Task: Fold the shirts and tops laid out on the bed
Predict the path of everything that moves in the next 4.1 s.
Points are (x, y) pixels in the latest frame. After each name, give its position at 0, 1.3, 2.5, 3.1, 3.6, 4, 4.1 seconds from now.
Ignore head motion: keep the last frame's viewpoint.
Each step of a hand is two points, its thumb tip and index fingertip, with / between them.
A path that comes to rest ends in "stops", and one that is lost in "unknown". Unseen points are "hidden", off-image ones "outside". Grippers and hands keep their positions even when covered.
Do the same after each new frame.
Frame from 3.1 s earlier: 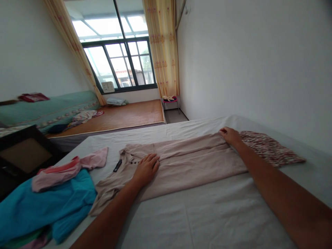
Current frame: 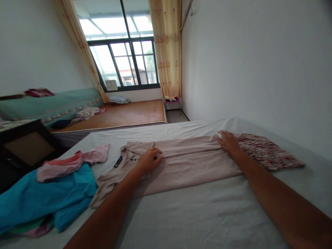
beige buttoned top: (174, 167) (172, 166) (176, 165) (177, 165) (161, 169) hidden hidden
left hand: (160, 157)/(162, 155) (149, 155)/(150, 150) stops
right hand: (216, 138)/(215, 133) (212, 144)/(210, 139) (221, 145)/(227, 145) (221, 144)/(224, 145) (190, 148)/(186, 144) unknown

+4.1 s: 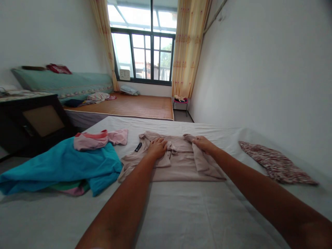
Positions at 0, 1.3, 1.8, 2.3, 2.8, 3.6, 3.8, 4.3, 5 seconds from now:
beige buttoned top: hidden (172, 160) (172, 161) (173, 160) (172, 158) (168, 158) (167, 158) (167, 158) (196, 159)
left hand: (167, 146)/(167, 142) (167, 146)/(167, 142) (167, 146)/(167, 142) (166, 146)/(167, 142) (211, 177)/(207, 157) (207, 167)/(203, 160) (206, 165)/(203, 161) (207, 167)/(205, 164) (242, 177)/(251, 162)

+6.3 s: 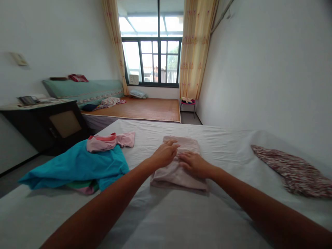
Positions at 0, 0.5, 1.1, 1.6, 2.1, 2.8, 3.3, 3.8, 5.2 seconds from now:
beige buttoned top: (179, 168) (179, 168) (179, 168) (179, 168) (181, 164) (204, 165) (253, 154) hidden (308, 174)
left hand: (176, 151)/(179, 147) (176, 146)/(177, 141) (174, 145)/(174, 140) (190, 163)/(193, 153) (177, 151)/(179, 145) (173, 144)/(175, 144) (175, 149)/(176, 147) (174, 149)/(176, 146) (112, 143)/(108, 147)
right hand: (181, 161)/(178, 156) (183, 182)/(176, 165) (193, 155)/(190, 149) (197, 154)/(194, 148) (197, 153)/(199, 147) (210, 151)/(208, 146) (247, 140)/(238, 132) unknown

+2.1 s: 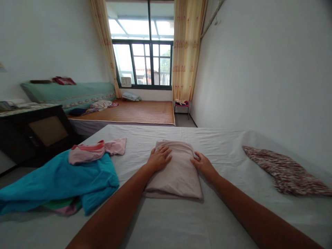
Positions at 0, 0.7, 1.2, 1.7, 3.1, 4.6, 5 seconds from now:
beige buttoned top: (175, 171) (197, 173) (236, 159) hidden (301, 175) stops
pink shirt with red collar: (95, 151) (95, 151) (95, 151) (95, 151) (104, 151) (166, 168) (180, 130)
left hand: (171, 156)/(172, 150) (167, 149)/(169, 149) (168, 155)/(170, 152) (168, 154)/(170, 151) (98, 154)/(94, 158) (146, 148)/(147, 151) (151, 133)/(154, 130)
right hand: (191, 158)/(193, 151) (204, 156)/(202, 150) (239, 143)/(230, 135) unknown

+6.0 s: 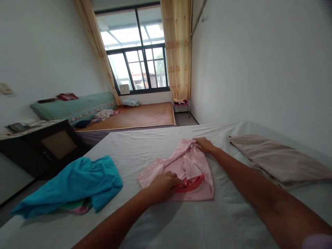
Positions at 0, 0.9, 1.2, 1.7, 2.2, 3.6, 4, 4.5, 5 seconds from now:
pink shirt with red collar: (182, 170) (173, 175) (183, 160) (188, 161) (189, 182) (188, 165) (183, 162) stops
left hand: (176, 190)/(184, 188) (148, 164)/(154, 165) (156, 149)/(160, 147) (157, 181)/(163, 181) (157, 155)/(158, 148) (165, 166)/(167, 156) (157, 154)/(156, 147) (163, 193)/(166, 187) (154, 185)/(159, 187)
right hand: (198, 146)/(193, 140) (191, 148)/(188, 147) (209, 149)/(207, 149) (229, 162)/(228, 164) (197, 144)/(196, 138) (214, 196)/(207, 183) (213, 164)/(209, 163) (212, 158)/(209, 149) (219, 171)/(212, 168)

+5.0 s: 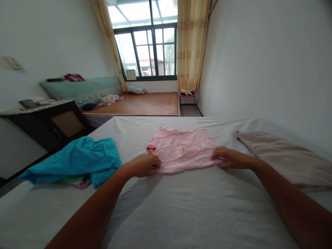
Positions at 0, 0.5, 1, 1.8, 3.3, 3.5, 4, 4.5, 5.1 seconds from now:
pink shirt with red collar: (184, 151) (179, 162) (181, 162) (182, 163) (188, 164) (184, 166) (184, 166) (188, 164) (184, 164)
left hand: (151, 170)/(157, 172) (141, 168)/(145, 169) (156, 137)/(157, 135) (156, 134)/(155, 134) (173, 163)/(177, 156) (173, 164)/(177, 155) (173, 164)/(176, 155) (173, 165)/(178, 158) (174, 170)/(181, 167)
right hand: (221, 165)/(214, 161) (212, 166)/(209, 168) (202, 139)/(200, 135) (210, 141)/(208, 140) (209, 148)/(210, 146) (202, 143)/(198, 140) (185, 159)/(182, 151) (213, 152)/(214, 146) (207, 148)/(207, 146)

